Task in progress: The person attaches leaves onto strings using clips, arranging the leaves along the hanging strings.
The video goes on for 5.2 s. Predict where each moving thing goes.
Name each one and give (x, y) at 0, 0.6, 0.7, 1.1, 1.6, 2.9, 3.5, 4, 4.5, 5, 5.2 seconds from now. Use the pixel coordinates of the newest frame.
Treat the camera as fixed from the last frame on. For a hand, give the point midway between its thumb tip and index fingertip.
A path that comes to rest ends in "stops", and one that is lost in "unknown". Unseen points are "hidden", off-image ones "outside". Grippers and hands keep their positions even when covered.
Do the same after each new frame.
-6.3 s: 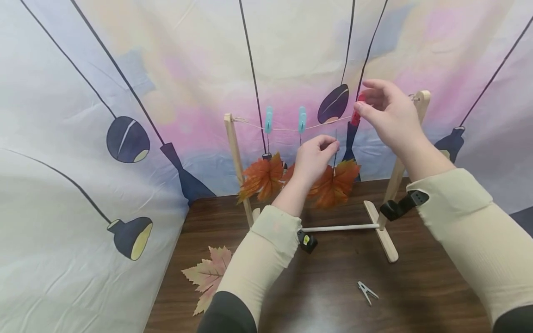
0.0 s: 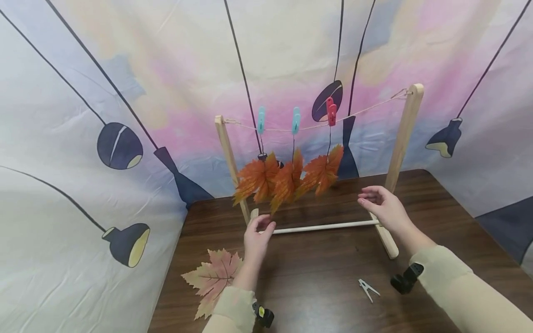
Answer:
orange maple leaf with pale underside: (216, 279) (216, 279) (216, 279) (216, 279) (216, 279) (216, 279) (214, 295) (215, 295) (215, 293) (215, 293) (215, 289)
left hand: (266, 220) (250, 233) (246, 235) (236, 246) (239, 262) (245, 282) (245, 276) (245, 275) (246, 272) (243, 268) (244, 266)
right hand: (355, 195) (354, 212) (353, 215) (353, 226) (357, 235) (368, 262) (369, 267) (368, 285) (367, 293) stops

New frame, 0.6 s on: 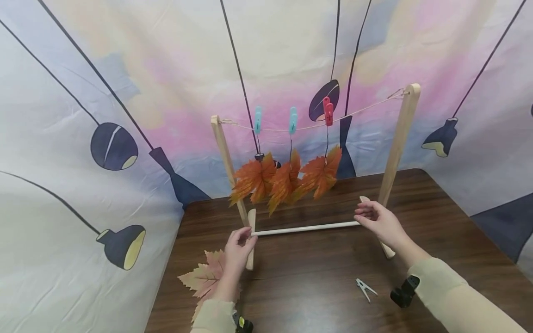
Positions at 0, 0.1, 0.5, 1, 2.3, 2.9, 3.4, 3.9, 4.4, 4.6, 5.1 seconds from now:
orange maple leaf with pale underside: (208, 279) (208, 279) (208, 279) (208, 279) (208, 279) (211, 297) (212, 296) (212, 295) (212, 295) (211, 291) (242, 295)
white clothespin: (365, 289) (365, 289) (365, 289) (365, 289) (365, 289) (365, 289) (365, 289) (365, 289) (364, 288) (365, 287) (369, 276)
left hand: (247, 234) (243, 236) (233, 247) (236, 263) (243, 283) (243, 277) (242, 276) (244, 273) (241, 269) (241, 267) (249, 259)
right hand: (351, 212) (350, 215) (350, 226) (355, 235) (365, 262) (367, 267) (365, 285) (364, 292) (362, 295) (364, 294) (370, 280)

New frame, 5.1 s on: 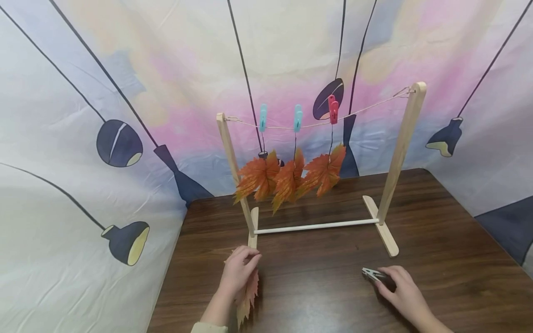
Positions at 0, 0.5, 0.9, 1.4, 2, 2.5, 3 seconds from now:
orange maple leaf with pale underside: (247, 291) (253, 279) (274, 262) (297, 244) (324, 229) (327, 219) hidden
white clothespin: (372, 275) (380, 259) (386, 232) (385, 201) (385, 170) (392, 143) hidden
left hand: (253, 257) (263, 251) (280, 242) (300, 221) (319, 197) (327, 188) unknown
right hand: (373, 279) (378, 259) (382, 231) (382, 197) (383, 162) (392, 130) unknown

